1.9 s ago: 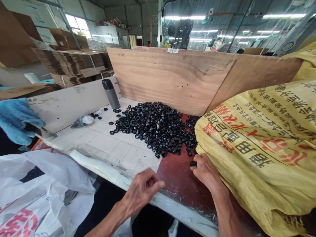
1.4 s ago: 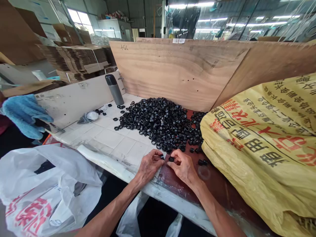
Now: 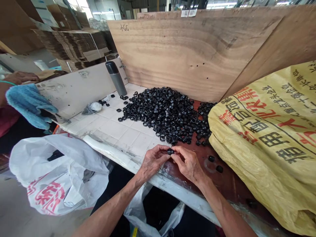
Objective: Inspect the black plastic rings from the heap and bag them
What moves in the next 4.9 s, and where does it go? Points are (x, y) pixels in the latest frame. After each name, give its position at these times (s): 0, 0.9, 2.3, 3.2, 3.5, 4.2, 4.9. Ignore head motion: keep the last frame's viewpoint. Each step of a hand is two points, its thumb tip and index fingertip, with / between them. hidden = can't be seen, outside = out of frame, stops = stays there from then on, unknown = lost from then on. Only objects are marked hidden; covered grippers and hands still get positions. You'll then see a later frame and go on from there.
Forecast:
right hand: (173, 153)/(171, 151) (173, 154)/(171, 152) (174, 152)/(172, 153) (172, 152)/(168, 150) (173, 152)/(171, 146) (175, 149)/(175, 160) (174, 150)/(174, 155)

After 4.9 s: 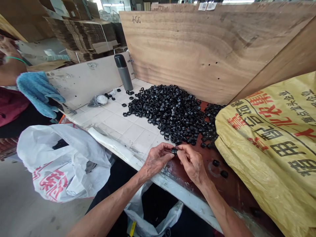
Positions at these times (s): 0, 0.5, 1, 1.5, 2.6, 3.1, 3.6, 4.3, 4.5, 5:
left hand: (176, 154)/(174, 149) (175, 154)/(173, 148) (175, 155)/(174, 148) (175, 157)/(176, 149) outside (155, 211)/(165, 204) (162, 160)/(163, 152) (151, 121)/(137, 112) (138, 108)/(129, 103) (165, 127)/(155, 122)
right hand: (179, 151)/(178, 155) (177, 154)/(177, 151) (177, 151)/(177, 152) (177, 149)/(178, 156) (177, 154)/(178, 156) (201, 177)/(199, 174) (215, 188)/(241, 180) (187, 143)/(198, 132) (188, 143)/(196, 132) (185, 142)/(191, 134)

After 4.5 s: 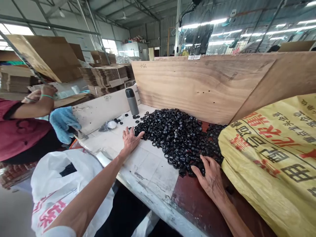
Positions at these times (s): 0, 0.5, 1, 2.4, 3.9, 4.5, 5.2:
left hand: (143, 131)/(135, 127) (168, 150)/(159, 145) (176, 170)/(172, 158) (180, 185)/(181, 176) (178, 185)/(179, 177) stops
right hand: (192, 167)/(199, 155) (189, 165)/(195, 156) (190, 170)/(192, 159) (189, 179)/(185, 172) (183, 183)/(180, 180) stops

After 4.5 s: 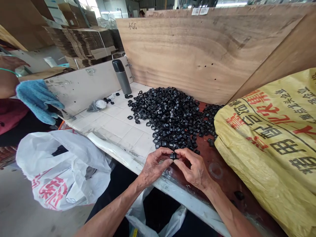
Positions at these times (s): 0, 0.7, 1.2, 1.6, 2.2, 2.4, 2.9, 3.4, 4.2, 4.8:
black plastic ring: (173, 156) (173, 156) (174, 191) hidden hidden hidden hidden hidden hidden hidden
black plastic ring: hidden hidden (194, 165) (190, 164) (175, 162) (174, 160) stops
left hand: (172, 159)/(173, 153) (173, 160)/(173, 154) (174, 189)/(178, 185) (174, 164)/(177, 164) (173, 166)/(173, 158) (173, 165)/(173, 156) (173, 164)/(174, 157) (173, 165)/(173, 158) (173, 165)/(174, 159) (171, 162)/(171, 157)
right hand: (177, 160)/(176, 156) (178, 159)/(175, 157) (192, 151)/(197, 160) (191, 165)/(192, 165) (179, 164)/(176, 159) (179, 163)/(173, 158) (177, 163)/(173, 159) (176, 162)/(176, 160) (178, 158)/(178, 164) (176, 163)/(176, 162)

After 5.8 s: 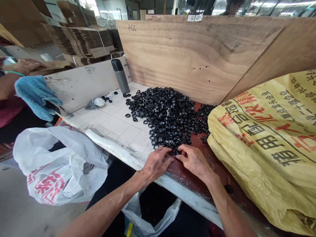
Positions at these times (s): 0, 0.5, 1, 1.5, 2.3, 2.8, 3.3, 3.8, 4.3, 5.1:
black plastic ring: hidden (171, 154) (168, 154) (166, 155) hidden hidden hidden (164, 155) (163, 153) hidden
left hand: (172, 159)/(172, 153) (157, 150)/(157, 147) (161, 158)/(162, 151) (165, 160)/(164, 153) unknown
right hand: (179, 155)/(178, 153) (175, 153)/(176, 153) (169, 156)/(166, 152) (169, 157)/(167, 154) unknown

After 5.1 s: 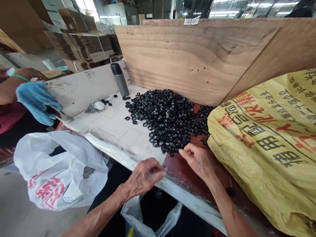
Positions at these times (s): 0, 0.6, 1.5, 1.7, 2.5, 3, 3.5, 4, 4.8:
black plastic ring: hidden (169, 157) (167, 155) (166, 156) (167, 154) (165, 157) (164, 153) (164, 159) hidden
left hand: (163, 172)/(163, 170) (164, 157)/(164, 151) (166, 159)/(165, 152) (165, 159)/(166, 152) (166, 159)/(166, 152) (167, 160)/(167, 154) (165, 157)/(165, 152) (163, 165)/(166, 159) (163, 157)/(166, 152)
right hand: (179, 152)/(184, 158) (171, 159)/(169, 157) (171, 158)/(168, 154) (171, 157)/(168, 154) (170, 156)/(169, 151) (170, 155)/(170, 162) (168, 158)/(171, 165) (167, 159)/(168, 162) (175, 155)/(172, 154)

